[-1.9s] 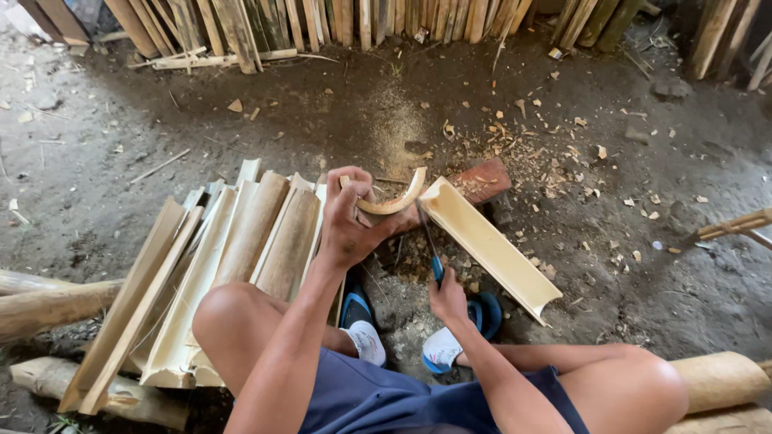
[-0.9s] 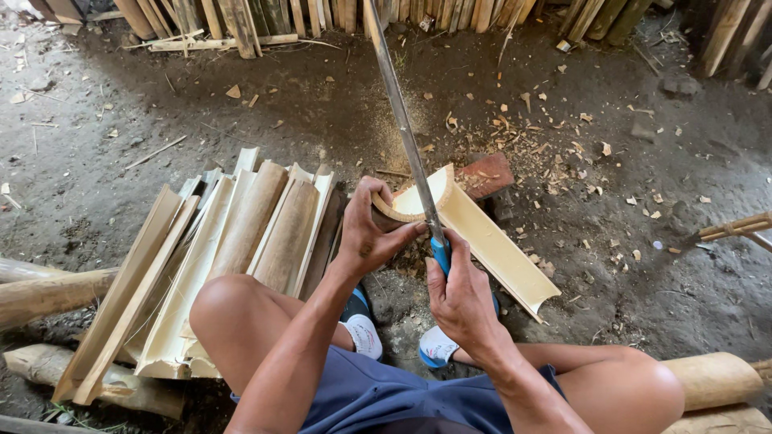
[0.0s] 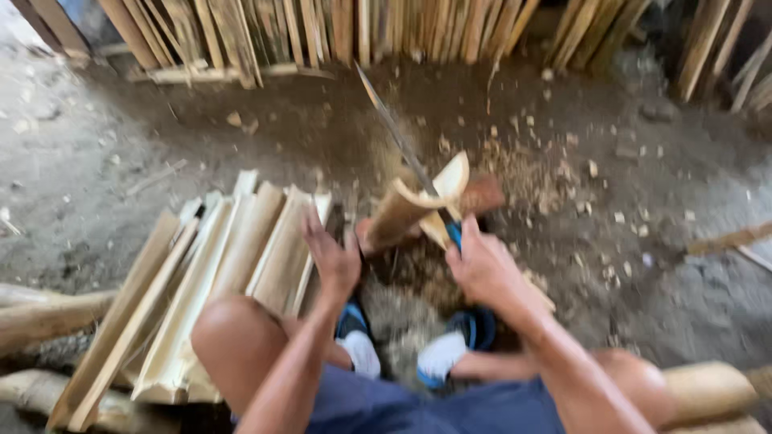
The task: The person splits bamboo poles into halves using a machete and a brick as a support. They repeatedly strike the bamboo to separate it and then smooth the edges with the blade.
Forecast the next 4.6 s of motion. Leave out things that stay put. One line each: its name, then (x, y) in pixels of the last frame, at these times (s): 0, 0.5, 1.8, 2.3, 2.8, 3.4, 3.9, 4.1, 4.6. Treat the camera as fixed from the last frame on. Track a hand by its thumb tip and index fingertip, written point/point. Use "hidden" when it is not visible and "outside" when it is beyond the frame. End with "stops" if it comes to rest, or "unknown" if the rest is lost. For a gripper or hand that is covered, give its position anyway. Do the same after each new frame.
machete with blue handle: (410, 159) (415, 132) (494, 266) (553, 262) (523, 230) (286, 208) (193, 253) (210, 250) (376, 209)
split bamboo half: (410, 205) (451, 175) (480, 208) (489, 237) (455, 220) (196, 227) (115, 320) (112, 305) (112, 305)
left hand: (362, 224)/(318, 199) (469, 193)/(459, 182) (486, 232)/(479, 181) (497, 256)/(496, 209) (453, 239)/(458, 200) (218, 257)/(164, 210) (134, 323)/(80, 282) (176, 280)/(150, 260) (379, 251)/(376, 235)
right hand: (449, 242)/(462, 219) (456, 230)/(466, 214) (478, 297)/(481, 305) (515, 285)/(512, 293) (487, 268)/(489, 274) (309, 263)/(318, 259) (233, 297)/(245, 290) (245, 294)/(257, 287) (386, 266)/(398, 269)

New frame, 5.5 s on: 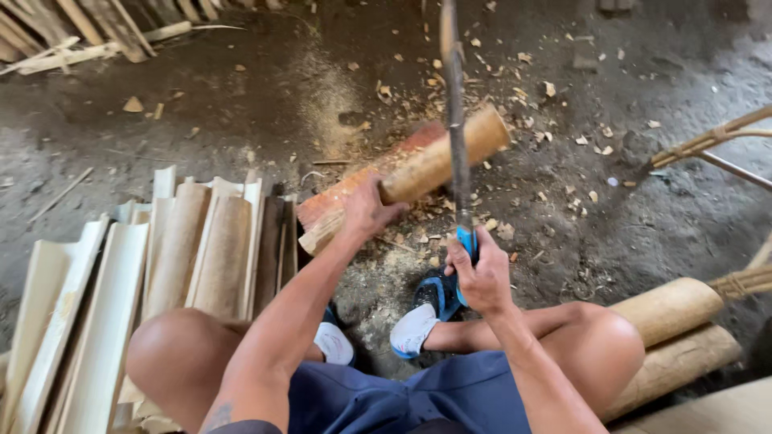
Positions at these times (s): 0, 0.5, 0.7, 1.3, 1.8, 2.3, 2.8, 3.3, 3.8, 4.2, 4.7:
machete with blue handle: (457, 139) (372, 148) (345, 149) (332, 147) (314, 130) (321, 85) (340, 153) (366, 98) (441, 95) (405, 184) (503, 221)
split bamboo half: (413, 176) (347, 185) (355, 196) (355, 197) (347, 184) (338, 156) (351, 193) (390, 156) (352, 205) (296, 154) (445, 176)
left hand: (409, 207)/(386, 182) (358, 207)/(311, 176) (360, 221)/(314, 194) (362, 223)/(321, 197) (361, 216)/(308, 190) (326, 209)/(285, 167) (323, 143)/(323, 151) (365, 174)/(348, 129) (311, 237)/(271, 206) (343, 208)/(302, 167) (420, 220)/(414, 167)
right hand: (452, 238)/(455, 239) (391, 264)/(401, 219) (382, 272)/(388, 228) (380, 271)/(386, 226) (385, 238)/(398, 220) (399, 195)/(409, 177) (402, 219)/(418, 224) (428, 186)/(441, 177) (484, 197)/(500, 197) (421, 246)/(440, 243) (470, 243)/(468, 254)

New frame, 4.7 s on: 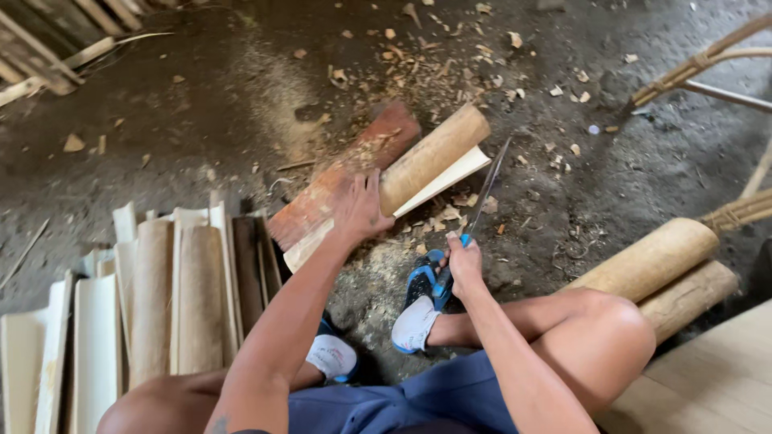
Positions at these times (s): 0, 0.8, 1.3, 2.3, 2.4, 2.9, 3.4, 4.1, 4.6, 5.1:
machete with blue handle: (480, 205) (493, 179) (327, 190) (173, 278) (239, 245) (683, 307) (595, 315) (655, 314) (618, 310) (702, 345)
split bamboo half: (404, 178) (418, 215) (285, 217) (98, 431) stops
whole bamboo tube: (645, 263) (645, 263) (645, 263) (645, 263) (645, 263) (645, 263) (645, 263) (649, 307) (627, 289) (659, 294)
left hand: (392, 223)/(374, 169) (413, 241)/(399, 213) (266, 251)/(263, 214) (178, 317)/(155, 288) (246, 290)/(226, 253) (644, 376)/(650, 334) (655, 353)/(650, 329) (615, 321)/(598, 303) (596, 320)/(573, 319) (610, 306)/(595, 318)
right hand: (450, 234)/(450, 246) (459, 218)/(460, 228) (328, 261)/(339, 265) (233, 335)/(254, 323) (286, 315)/(307, 302) (638, 363)/(640, 369) (542, 345)/(572, 350) (602, 345)/(616, 352) (577, 330)/(581, 337) (662, 341)/(663, 354)

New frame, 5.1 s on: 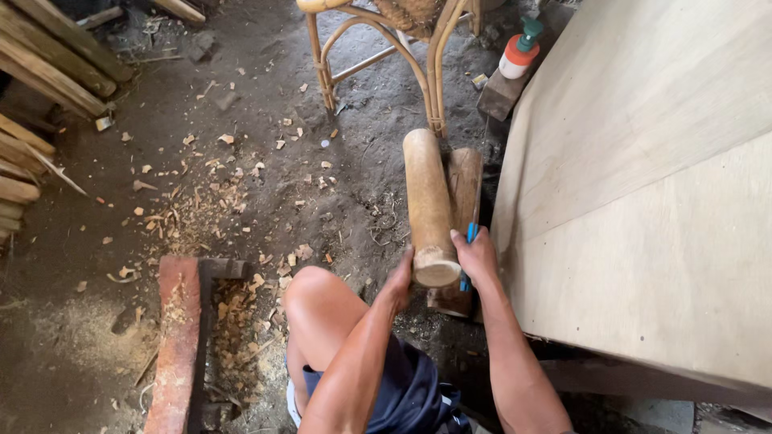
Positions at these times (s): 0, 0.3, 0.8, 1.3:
machete with blue handle: (475, 211) (456, 198) (316, 223) (136, 413)
whole bamboo tube: (428, 205) (419, 208) (253, 219) (23, 404)
left hand: (410, 243)/(425, 255) (401, 229)/(426, 239) (261, 319)/(253, 271) outside
right hand: (452, 234)/(469, 239) (446, 227)/(447, 238) (329, 291)/(347, 284) outside/(143, 418)

